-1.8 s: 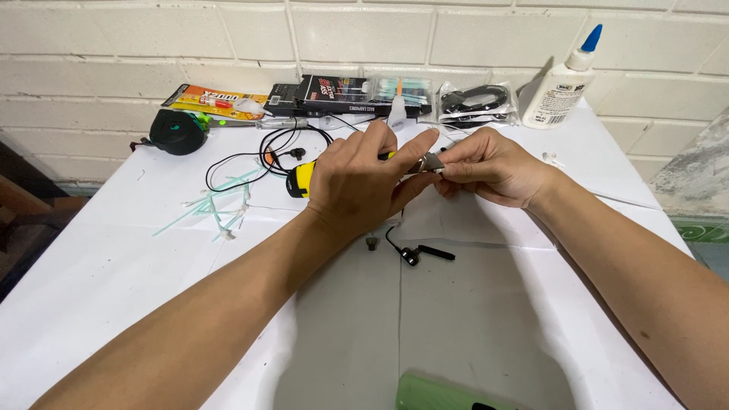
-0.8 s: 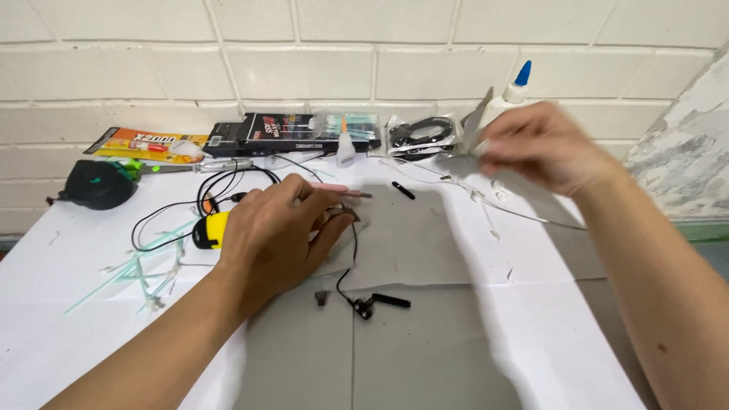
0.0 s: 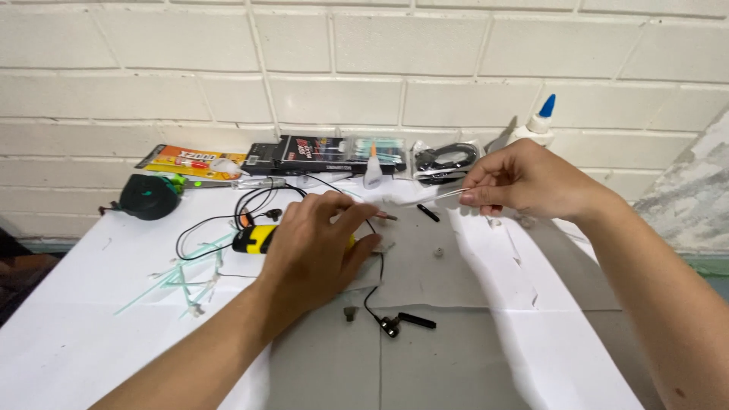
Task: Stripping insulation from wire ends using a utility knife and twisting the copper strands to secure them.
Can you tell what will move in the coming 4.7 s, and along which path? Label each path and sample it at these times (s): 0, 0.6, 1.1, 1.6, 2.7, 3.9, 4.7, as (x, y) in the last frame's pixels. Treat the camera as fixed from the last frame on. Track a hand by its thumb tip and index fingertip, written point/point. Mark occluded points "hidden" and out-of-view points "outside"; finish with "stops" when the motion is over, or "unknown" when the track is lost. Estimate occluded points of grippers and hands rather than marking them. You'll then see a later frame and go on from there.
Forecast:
thin white wire: (447, 196) (425, 217) (408, 218) (410, 214) (398, 230) (387, 222) (412, 210)
left hand: (375, 236)/(377, 203) (379, 233)/(383, 218) (385, 234)/(391, 218) (386, 232)/(377, 219) (384, 230)/(374, 227) (370, 219)/(372, 220) (384, 237)/(380, 228)
right hand: (468, 204)/(467, 203) (454, 224)/(448, 223) (423, 228)/(415, 234) (427, 222)/(430, 234) (419, 237)/(431, 250) (393, 229)/(398, 235) (409, 221)/(401, 207)

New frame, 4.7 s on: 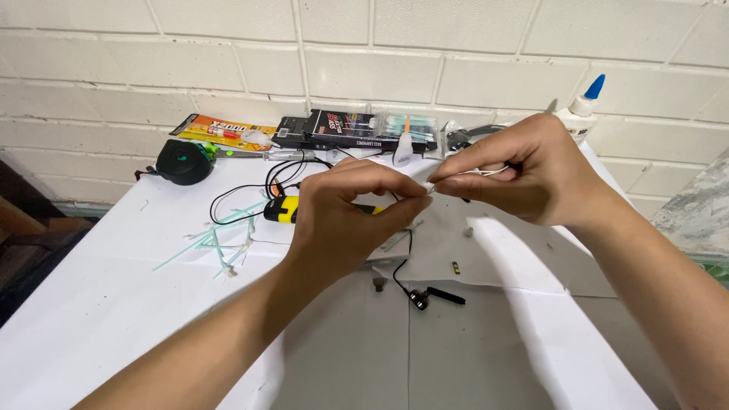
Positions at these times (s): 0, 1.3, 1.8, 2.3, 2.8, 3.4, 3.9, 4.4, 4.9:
thin white wire: (450, 180) (465, 174) (479, 175) (498, 195) (480, 226) (485, 251) (497, 222) (502, 251) (487, 212)
left hand: (420, 206)/(417, 196) (405, 198)/(410, 162) (433, 202)/(428, 197) (461, 238)/(448, 232) (474, 251)/(470, 243) (468, 265)/(469, 251) (465, 256)/(464, 242) (474, 261)/(477, 253) (447, 241)/(450, 236)
right hand: (445, 192)/(439, 177) (445, 192)/(440, 184) (451, 199)/(448, 190) (484, 217)/(483, 211) (489, 217)/(482, 219) (501, 238)/(487, 228) (499, 244)/(486, 237) (510, 238)/(502, 242) (475, 238)/(473, 227)

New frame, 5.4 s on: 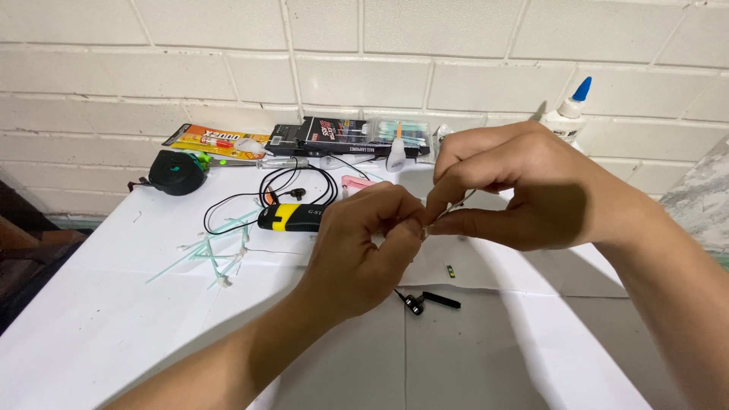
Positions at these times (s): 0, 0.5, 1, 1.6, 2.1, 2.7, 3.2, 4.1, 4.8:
thin white wire: (447, 210) (452, 202) (450, 198) (458, 187) (463, 183) (429, 197) (447, 194) (430, 222) (425, 227)
left hand: (411, 229)/(419, 238) (421, 212)/(418, 245) (420, 203)/(416, 248) (422, 207)/(421, 228) (421, 209)/(416, 209) (413, 204)/(411, 195) (423, 205)/(421, 203) (411, 193)/(407, 208) (392, 172)/(384, 242)
right hand: (437, 237)/(441, 225) (439, 227)/(446, 218) (440, 219)/(441, 212) (433, 212)/(437, 212) (434, 192)/(445, 198) (423, 177)/(444, 202) (425, 201)/(434, 214) (416, 191)/(427, 212) (409, 202)/(411, 197)

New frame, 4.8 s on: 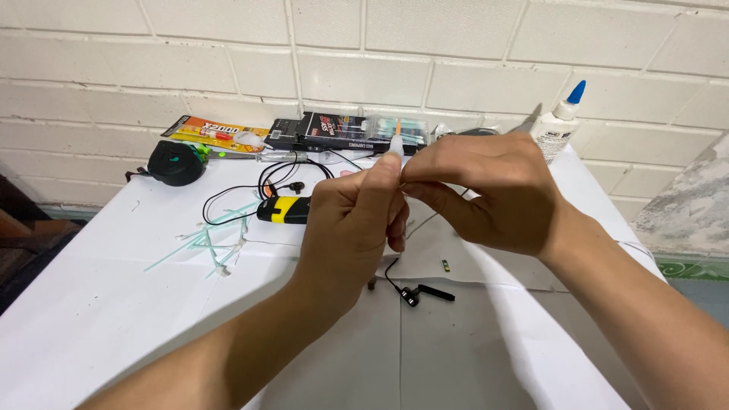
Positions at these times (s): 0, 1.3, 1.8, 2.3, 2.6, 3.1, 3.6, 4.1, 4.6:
yellow and black utility knife: (298, 211) (298, 211) (298, 211) (298, 211) (298, 211) (329, 202) (357, 221) (365, 219) (369, 208)
thin white wire: (421, 216) (475, 218) (510, 238) (511, 241) (458, 232) (440, 235) stops
small gray rubber ear tip: (371, 284) (371, 284) (371, 284) (371, 284) (371, 284) (371, 284) (370, 276) (376, 298) (376, 298)
left hand: (391, 162)/(382, 230) (418, 194)/(413, 203) (439, 225)/(429, 238) (430, 225)/(422, 233) (380, 229)/(377, 218) (378, 204)/(388, 200) (411, 244)/(419, 233) (406, 241)/(423, 232) (407, 224)/(414, 219)
right hand: (406, 192)/(409, 187) (452, 210)/(449, 195) (476, 237)/(476, 215) (480, 235)/(482, 228) (463, 237)/(463, 236) (447, 235)/(442, 231) (443, 237)/(440, 236) stops

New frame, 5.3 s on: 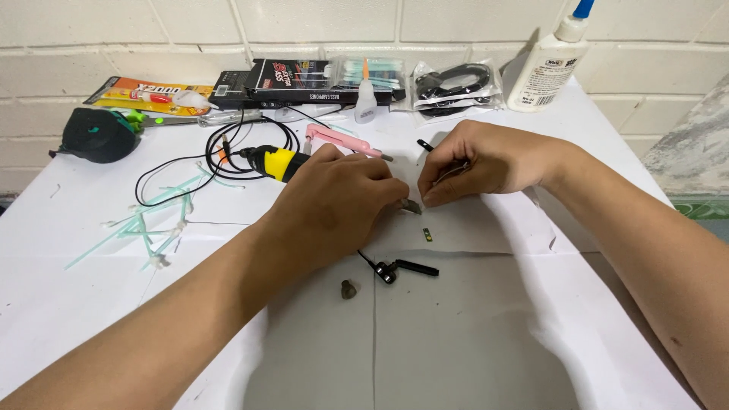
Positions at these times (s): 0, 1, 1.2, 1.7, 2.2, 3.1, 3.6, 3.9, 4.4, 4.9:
yellow and black utility knife: (319, 179) (305, 182) (309, 185) (288, 185) (332, 185) (332, 185) (332, 185) (332, 185) (316, 181) (331, 172)
thin white wire: (426, 205) (432, 206) (430, 208) (422, 193) (414, 182) (409, 187) (430, 215) (418, 205) (465, 181) (449, 183)
left hand: (387, 205)/(396, 203) (388, 196)/(391, 194) (395, 198)/(394, 196) (391, 190)/(379, 189) (392, 195)/(392, 192) (379, 184)/(383, 180) (386, 185)/(380, 194) (389, 195)/(383, 199) (372, 213)/(392, 193) (383, 195)/(407, 193)
right hand: (430, 203)/(422, 204) (435, 202)/(429, 205) (434, 202)/(427, 203) (427, 189)/(432, 203) (421, 177)/(427, 194) (415, 191)/(409, 189) (426, 201)/(420, 191) (430, 212)/(428, 204) (442, 217)/(438, 221) (435, 206)/(426, 205)

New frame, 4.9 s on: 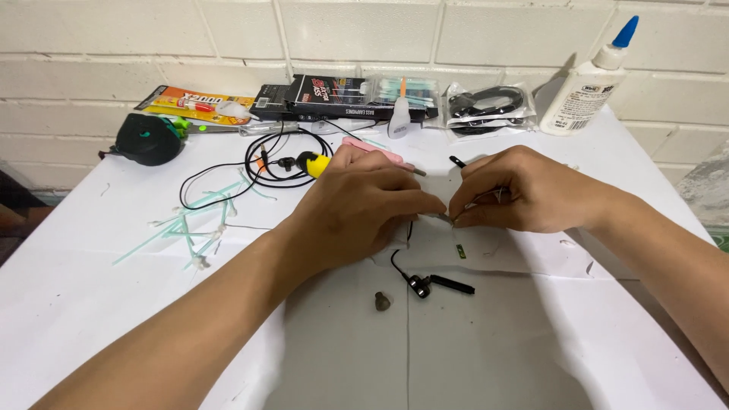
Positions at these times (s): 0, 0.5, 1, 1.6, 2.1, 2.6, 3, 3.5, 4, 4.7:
yellow and black utility knife: (364, 188) (352, 188) (351, 192) (352, 194) (350, 203) (348, 194) (352, 201) (348, 195) (351, 191) (359, 183)
thin white wire: (478, 203) (482, 197) (480, 199) (482, 195) (476, 202) (478, 192) (484, 204) (496, 195) (511, 207) (523, 224)
left hand: (413, 212)/(439, 212) (414, 212)/(437, 209) (422, 207)/(432, 209) (424, 210)/(432, 218) (434, 211)/(433, 201) (426, 195)/(416, 206) (426, 202)/(414, 210) (432, 210)/(421, 213) (438, 207)/(444, 198) (494, 232)/(509, 237)
right hand: (463, 225)/(453, 224) (461, 222)/(453, 224) (458, 219)/(457, 222) (461, 220)/(458, 218) (458, 220)/(450, 218) (457, 212)/(451, 214) (460, 221)/(455, 216) (479, 200)/(472, 197) (508, 186)/(497, 184) (530, 211)/(514, 213)

